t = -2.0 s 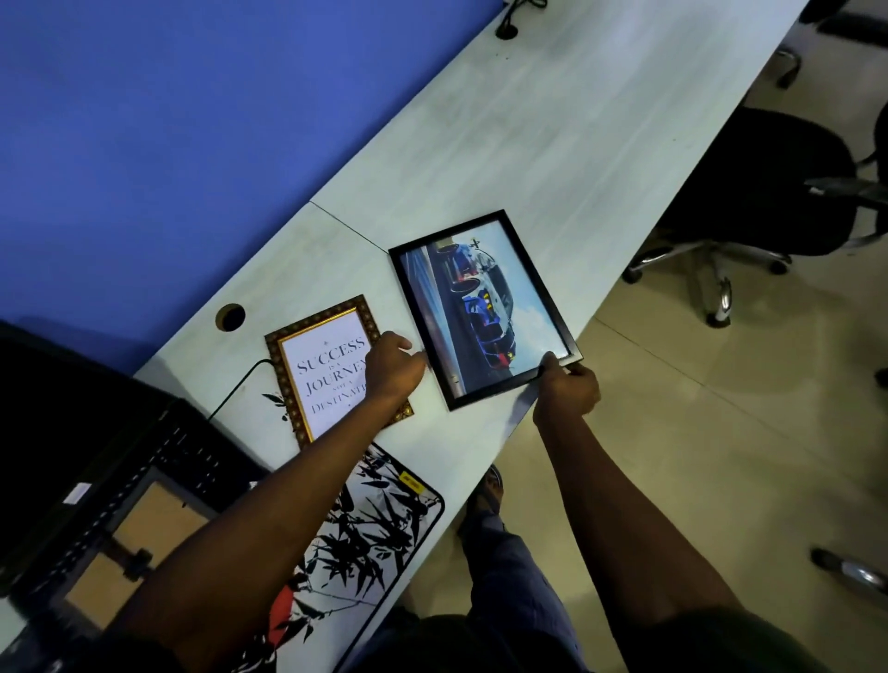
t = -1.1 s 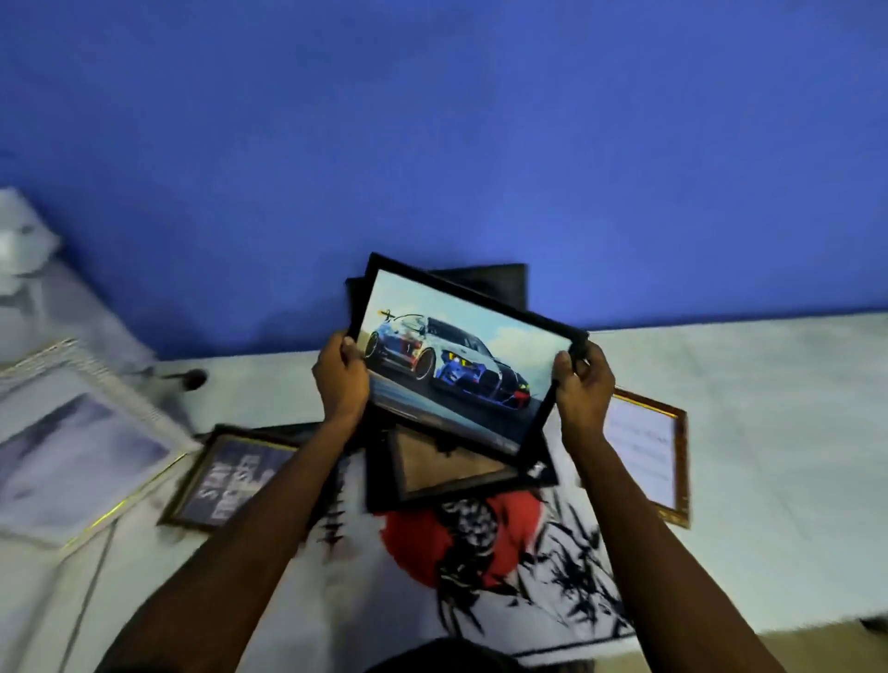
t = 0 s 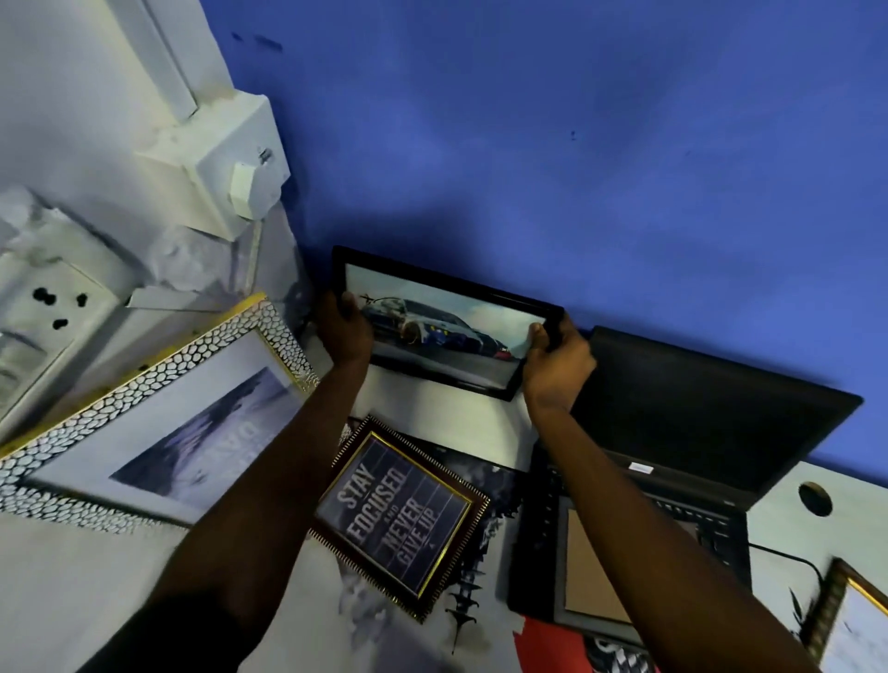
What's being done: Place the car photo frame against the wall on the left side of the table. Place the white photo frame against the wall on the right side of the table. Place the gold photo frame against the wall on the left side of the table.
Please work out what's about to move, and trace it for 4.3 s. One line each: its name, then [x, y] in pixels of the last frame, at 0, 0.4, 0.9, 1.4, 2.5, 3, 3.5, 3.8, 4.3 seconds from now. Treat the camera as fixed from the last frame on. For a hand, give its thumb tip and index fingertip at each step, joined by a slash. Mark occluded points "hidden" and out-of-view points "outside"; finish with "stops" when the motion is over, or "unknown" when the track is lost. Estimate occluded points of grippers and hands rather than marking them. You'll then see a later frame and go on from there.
white patterned 'Small Steps' frame: [187, 437] [187, 437] [187, 437] [233, 434] outside outside outside outside outside
gold 'Success is a Journey' frame: [857, 627] [857, 627] [857, 627] [857, 627] [857, 627] [857, 627] [857, 627] outside outside
left hand: [341, 294]/[346, 301] [375, 303]/[350, 287] [301, 480]/[302, 485] [166, 517]/[161, 513] [819, 510]/[799, 478] outside outside outside/[839, 586] outside
right hand: [543, 326]/[552, 318] [510, 341]/[554, 319] [381, 418]/[397, 395] [329, 458]/[332, 395] outside outside outside outside outside

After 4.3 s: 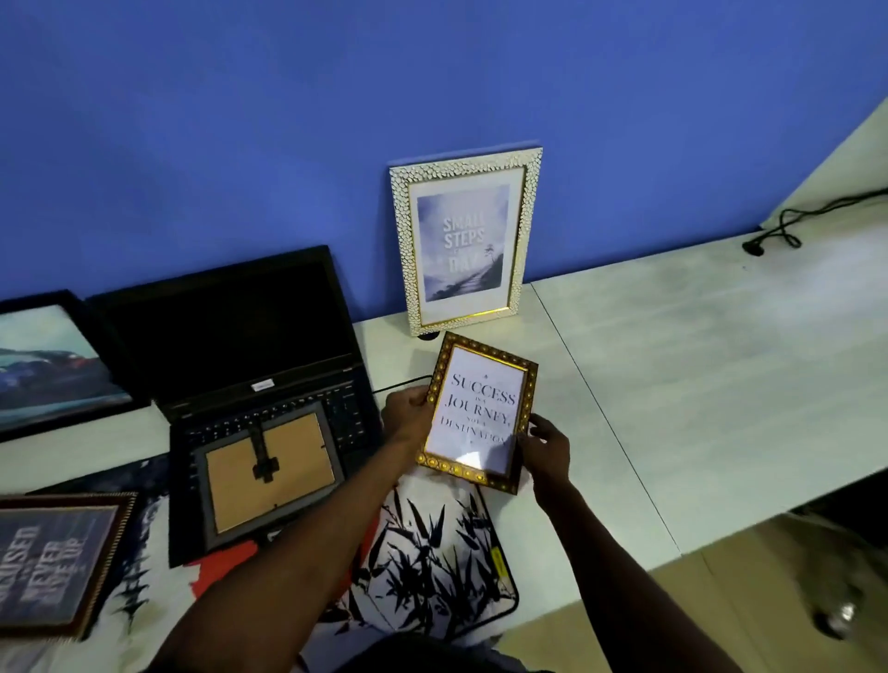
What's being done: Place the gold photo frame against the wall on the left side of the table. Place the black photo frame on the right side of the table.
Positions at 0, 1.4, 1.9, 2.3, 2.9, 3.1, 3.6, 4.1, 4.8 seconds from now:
gold 'Success is a Journey' frame: [477, 411] outside stops
dark 'Stay Focused' frame: [49, 563] [49, 563] [48, 564] [92, 552] [228, 426] [320, 389] [421, 384] [492, 407] [523, 428]
left hand: [445, 395]/[445, 396] outside outside outside [112, 434]/[129, 443] [234, 387]/[249, 394] [381, 374]/[389, 384] [462, 374]/[467, 374] [476, 404]/[477, 406]
right hand: [513, 436]/[517, 419] outside outside [34, 544]/[45, 521] [267, 419]/[247, 421] [348, 445]/[333, 436] [442, 432]/[435, 407] [554, 426]/[526, 424] [627, 485]/[592, 481]

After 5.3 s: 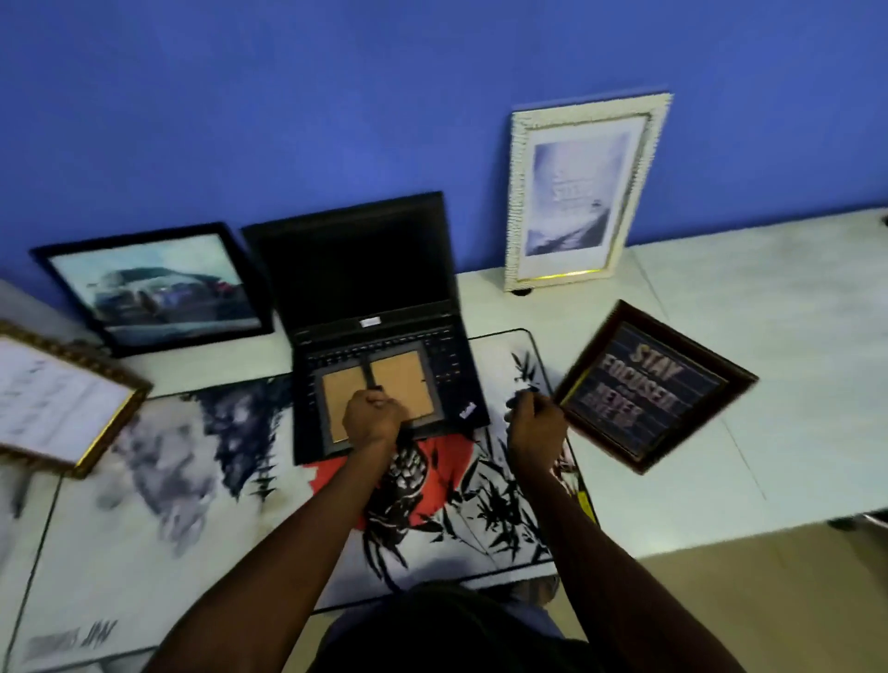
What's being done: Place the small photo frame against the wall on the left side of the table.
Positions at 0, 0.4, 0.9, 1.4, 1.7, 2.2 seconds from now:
small 'Great Things' frame: [377, 394] [371, 397] [310, 401] [246, 449] [187, 474] [1, 565]
left hand: [391, 405]/[391, 402] [329, 431]/[327, 433] [245, 403]/[254, 408] [172, 428]/[186, 422] [92, 511]/[104, 493] outside
right hand: [525, 393]/[507, 409] [412, 410]/[425, 407] [351, 377]/[353, 368] [278, 413]/[275, 399] [210, 422]/[210, 426] outside

